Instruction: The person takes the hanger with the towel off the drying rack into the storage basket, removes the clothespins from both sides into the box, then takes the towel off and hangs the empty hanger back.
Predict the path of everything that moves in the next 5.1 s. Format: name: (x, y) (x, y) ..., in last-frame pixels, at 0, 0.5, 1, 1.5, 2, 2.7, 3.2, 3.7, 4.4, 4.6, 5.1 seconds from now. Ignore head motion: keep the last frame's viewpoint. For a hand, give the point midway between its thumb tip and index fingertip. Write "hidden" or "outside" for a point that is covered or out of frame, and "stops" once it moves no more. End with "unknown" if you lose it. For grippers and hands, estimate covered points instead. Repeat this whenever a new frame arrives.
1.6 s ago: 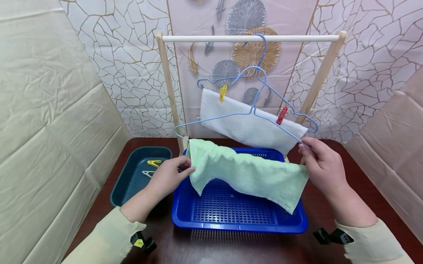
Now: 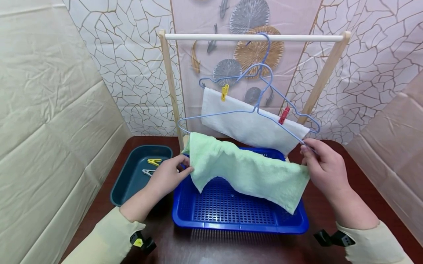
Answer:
left hand: (197, 167) (195, 154) (195, 143) (196, 144) (195, 148) (196, 153) (197, 157) (198, 159) (199, 162) stops

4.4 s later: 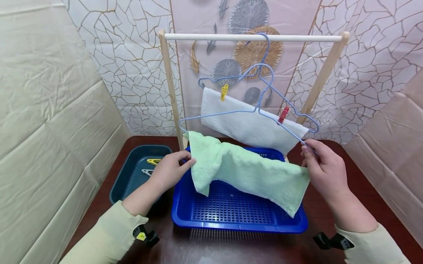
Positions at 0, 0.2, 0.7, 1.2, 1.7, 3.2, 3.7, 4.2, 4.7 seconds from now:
left hand: (198, 162) (198, 163) (197, 163) (196, 158) (194, 143) (196, 149) (197, 154) (199, 157) (200, 160)

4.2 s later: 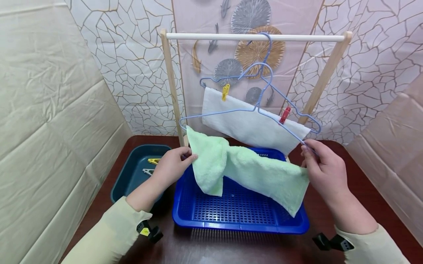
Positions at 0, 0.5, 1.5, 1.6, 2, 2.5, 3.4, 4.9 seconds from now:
left hand: (200, 157) (201, 160) (196, 151) (195, 149) (192, 138) (190, 130) (196, 143) (200, 157)

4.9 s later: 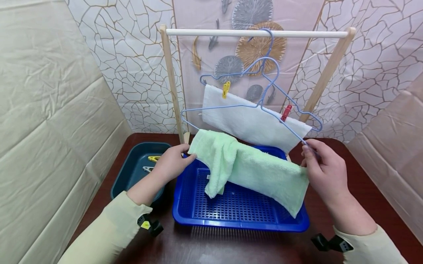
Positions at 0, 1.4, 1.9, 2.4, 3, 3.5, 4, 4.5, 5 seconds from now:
left hand: (200, 155) (200, 143) (201, 137) (200, 138) (200, 143) (197, 146) (199, 149) (198, 151) (199, 154)

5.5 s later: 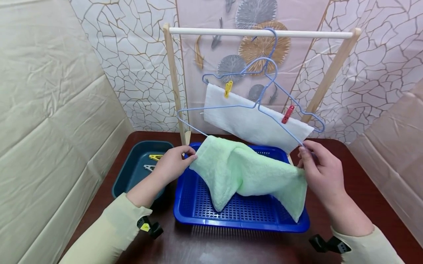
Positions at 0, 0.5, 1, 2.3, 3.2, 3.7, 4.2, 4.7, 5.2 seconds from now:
left hand: (201, 156) (202, 152) (207, 147) (206, 157) (204, 158) (204, 158) (208, 150) stops

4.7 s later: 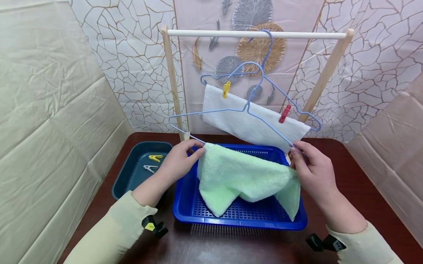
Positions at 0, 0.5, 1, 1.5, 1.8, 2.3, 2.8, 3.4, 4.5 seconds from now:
light green towel: (246, 175) (245, 176) (243, 177) (238, 178) (235, 179) (237, 192) stops
blue wire hanger: (247, 112) (247, 113) (246, 114) (251, 114) (253, 115) (255, 113) (254, 111) (249, 106) (238, 72)
left hand: (208, 148) (207, 150) (204, 152) (203, 155) (204, 158) (204, 160) (202, 159) (196, 148) (180, 105)
right hand: (294, 148) (293, 148) (292, 148) (294, 149) (297, 149) (298, 150) (298, 147) (293, 138) (278, 102)

